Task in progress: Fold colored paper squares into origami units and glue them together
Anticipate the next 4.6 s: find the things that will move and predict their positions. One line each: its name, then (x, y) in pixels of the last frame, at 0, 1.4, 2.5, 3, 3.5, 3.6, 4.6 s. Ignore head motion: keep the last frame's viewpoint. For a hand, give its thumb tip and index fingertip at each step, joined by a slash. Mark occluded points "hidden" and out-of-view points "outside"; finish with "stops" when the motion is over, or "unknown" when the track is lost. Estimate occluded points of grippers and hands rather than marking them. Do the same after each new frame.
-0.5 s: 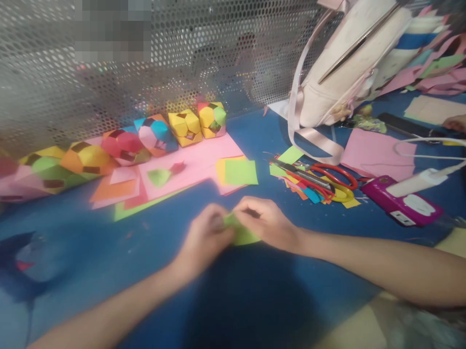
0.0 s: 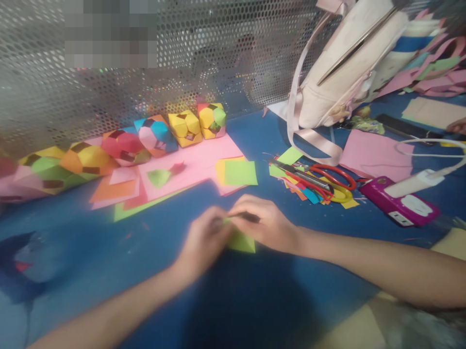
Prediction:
green origami paper unit: (239, 236) (234, 225) (232, 223) stops
right hand: (234, 219)/(231, 222) (234, 217)/(233, 215) (243, 219)/(241, 226) (236, 217)/(234, 215) (235, 215)/(233, 218) (234, 217)/(231, 216) (238, 214)/(236, 218)

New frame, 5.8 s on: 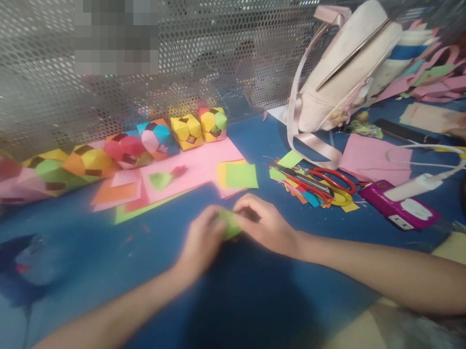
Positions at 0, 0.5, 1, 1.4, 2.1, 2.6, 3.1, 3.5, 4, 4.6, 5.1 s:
green origami paper unit: (230, 224) (232, 227) (232, 226) (233, 227) (233, 225) (232, 225) (228, 228) (227, 227) (229, 227) (235, 233) (232, 225)
left hand: (227, 218)/(229, 220) (226, 217)/(232, 219) (227, 215)/(229, 222) (226, 217)/(229, 217) (226, 218)/(228, 219) (226, 220)/(224, 220) (229, 227)/(229, 223) (228, 226)/(229, 224) (229, 226)/(231, 222) (229, 219)/(236, 221) (225, 221)/(227, 220)
right hand: (237, 215)/(235, 218) (237, 214)/(240, 222) (237, 214)/(239, 222) (238, 213)/(240, 224) (238, 211)/(240, 220) (236, 218)/(238, 221) (237, 218)/(243, 230) (236, 219)/(241, 228) (238, 217)/(240, 226) (237, 215)/(239, 225) (236, 217)/(238, 221)

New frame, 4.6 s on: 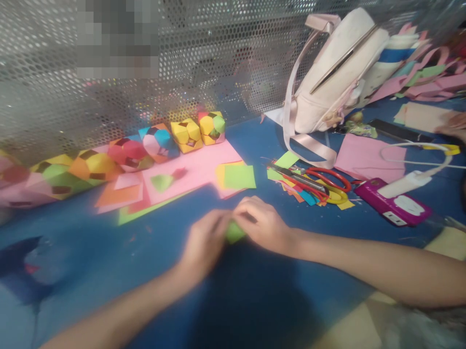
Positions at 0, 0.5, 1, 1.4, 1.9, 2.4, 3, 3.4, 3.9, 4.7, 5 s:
green origami paper unit: (234, 231) (230, 223) (229, 222) (226, 223) (197, 200) (203, 200) (201, 197) stops
small pink paper square: hidden hidden hidden hidden (223, 191) (223, 191) (223, 191) (222, 192) (224, 195) (231, 209) (228, 202)
stack of green and yellow paper squares: (237, 176) (237, 176) (237, 176) (237, 176) (237, 176) (231, 178) (227, 173) (229, 177) (232, 179) (234, 172) (234, 172)
left hand: (228, 217)/(234, 220) (224, 220)/(226, 219) (223, 221)/(223, 218) (223, 222)/(225, 217) (194, 204)/(197, 192) (196, 199)/(199, 192) (192, 195)/(194, 190) (212, 201)/(216, 189) (213, 203)/(218, 203) (219, 235)/(227, 233) (216, 217)/(219, 218)
right hand: (235, 214)/(237, 223) (234, 215)/(236, 220) (237, 211)/(238, 220) (235, 212)/(240, 222) (235, 207)/(236, 220) (241, 190)/(236, 182) (239, 178)/(239, 187) (239, 186)/(237, 192) (234, 188)/(236, 186) (234, 202)/(227, 191) (241, 201)/(234, 193)

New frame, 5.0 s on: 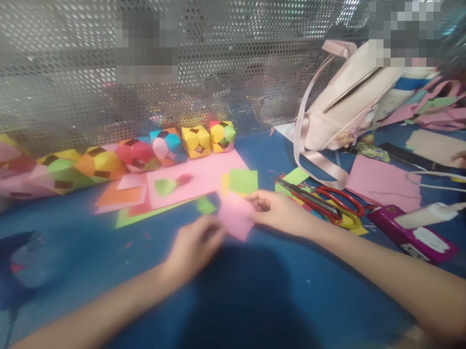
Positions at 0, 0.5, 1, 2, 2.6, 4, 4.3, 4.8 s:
small pink paper square: (236, 216) (248, 240) (245, 233) (249, 242) (254, 243) (255, 228) (246, 226) (251, 232)
left hand: (221, 230)/(224, 231) (226, 229)/(229, 220) (224, 228)/(227, 230) (227, 243)/(235, 246) (239, 257)/(251, 252) (234, 238)/(236, 239) (238, 237)/(238, 243) (227, 231)/(228, 235)
right hand: (249, 216)/(242, 206) (254, 220)/(239, 221) (255, 223)/(234, 209) (259, 230)/(252, 237) (261, 236)/(264, 246) (261, 225)/(259, 197) (259, 224)/(250, 202) (257, 224)/(252, 220)

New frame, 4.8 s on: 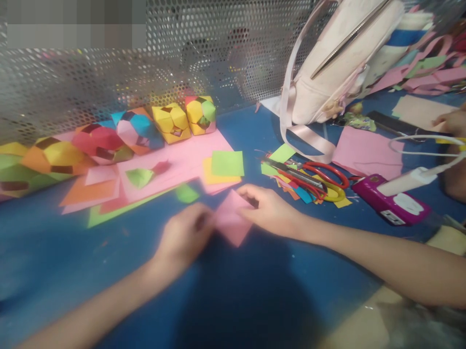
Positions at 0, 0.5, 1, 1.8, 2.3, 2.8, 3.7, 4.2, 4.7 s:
small pink paper square: (234, 217) (229, 229) (228, 229) (231, 229) (231, 229) (232, 230) (234, 224) (226, 221) (235, 227)
left hand: (210, 219)/(211, 222) (207, 217)/(212, 222) (205, 216)/(211, 223) (205, 218)/(212, 223) (203, 217)/(211, 223) (209, 217)/(212, 223) (245, 263)/(244, 236) (249, 266)/(241, 241) (244, 258)/(230, 241)
right hand: (241, 208)/(235, 204) (239, 220)/(240, 228) (240, 232)/(246, 235) (242, 236)/(251, 241) (245, 239)/(255, 245) (250, 244)/(255, 250) (258, 248)/(263, 253) (251, 240)/(244, 236) (267, 234)/(252, 227)

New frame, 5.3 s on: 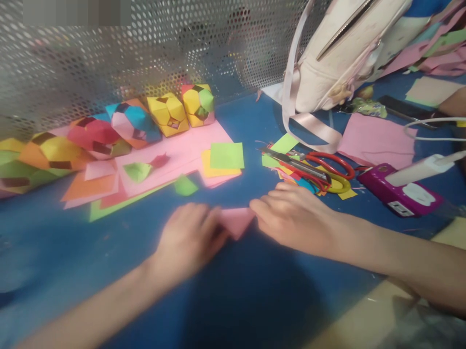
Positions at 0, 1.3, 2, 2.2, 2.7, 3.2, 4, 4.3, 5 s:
small pink paper square: (236, 221) (235, 216) (237, 224) (238, 224) (226, 209) (224, 213) (223, 218) (221, 216) (228, 220)
left hand: (223, 228)/(219, 222) (213, 220)/(218, 208) (213, 228)/(227, 223) (213, 227)/(224, 221) (215, 215)/(213, 208) (215, 210)/(212, 205) (220, 212)/(214, 208) (214, 209)/(213, 205) (213, 207)/(220, 204)
right hand: (265, 211)/(267, 220) (246, 207)/(223, 192) (250, 207)/(249, 218) (258, 203)/(251, 211) (240, 202)/(234, 176) (236, 205)/(226, 185) (231, 212)/(227, 200) (232, 208)/(231, 197) (230, 206)/(234, 203)

